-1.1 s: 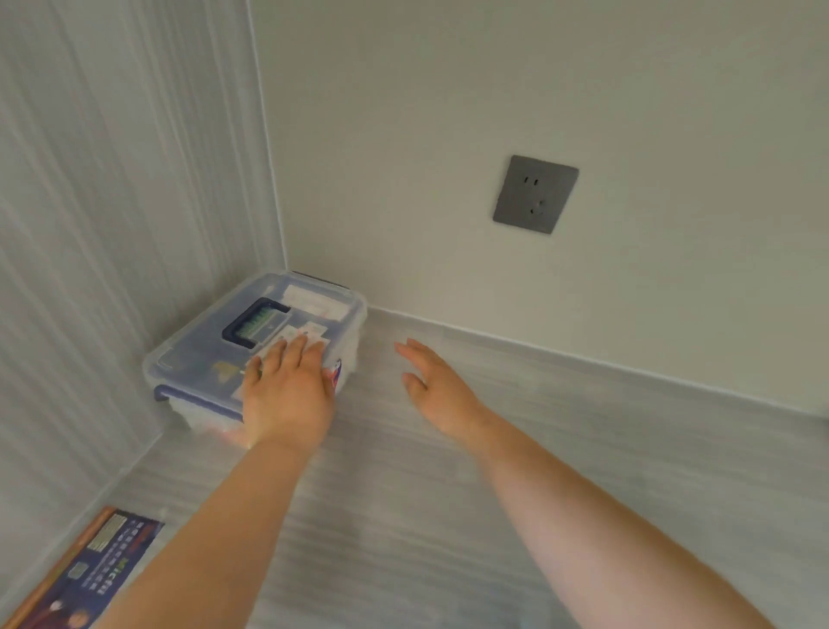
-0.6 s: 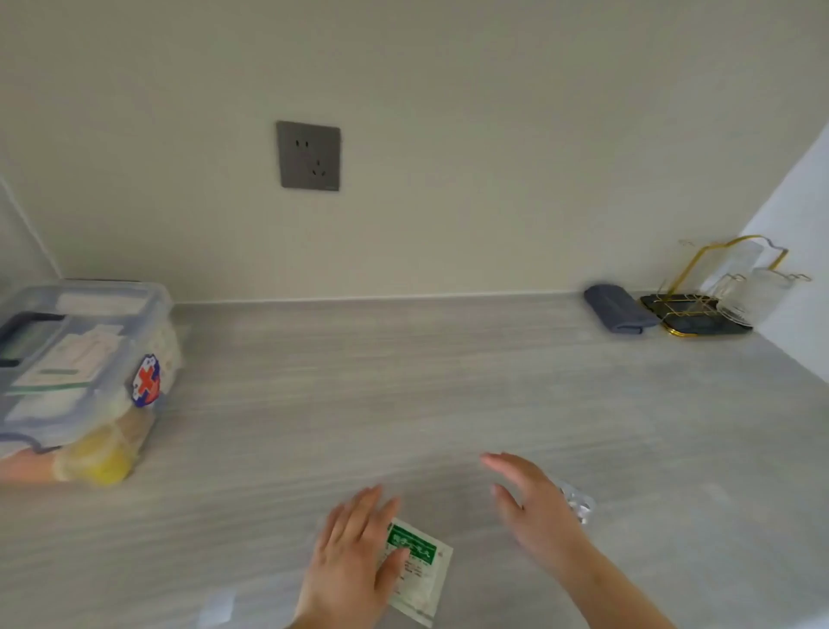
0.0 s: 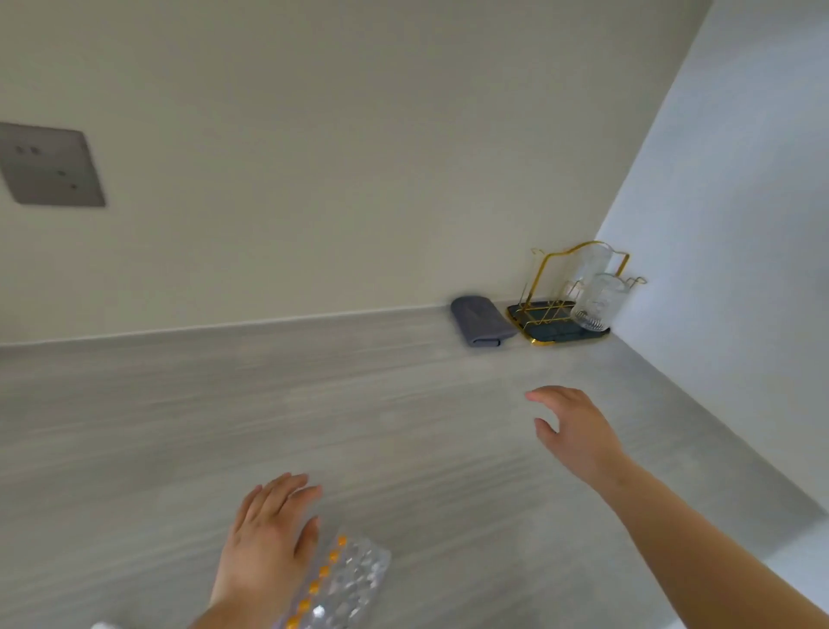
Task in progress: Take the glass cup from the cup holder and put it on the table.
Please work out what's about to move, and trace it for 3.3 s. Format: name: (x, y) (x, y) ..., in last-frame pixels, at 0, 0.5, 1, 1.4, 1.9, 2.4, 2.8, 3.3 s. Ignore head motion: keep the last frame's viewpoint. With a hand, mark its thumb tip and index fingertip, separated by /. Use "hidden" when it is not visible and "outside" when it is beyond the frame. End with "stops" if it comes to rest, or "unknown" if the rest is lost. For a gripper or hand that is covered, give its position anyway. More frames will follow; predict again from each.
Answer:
clear textured glass cup: (600, 301) (600, 301) (595, 301) (608, 292) (623, 286) (482, 389) (431, 470) (408, 509)
left hand: (315, 507)/(314, 506) (491, 413)/(470, 395) (500, 384)/(465, 412) (507, 383)/(464, 397) (535, 393)/(511, 378) (501, 405)/(476, 373) (410, 541)/(400, 470) (316, 547)/(298, 503)
right hand: (535, 415)/(523, 389) (608, 318)/(618, 291) (585, 283)/(616, 260) (602, 278)/(631, 249) (638, 276)/(668, 231) (508, 433)/(496, 373) (419, 523)/(423, 452) (375, 575)/(406, 492)

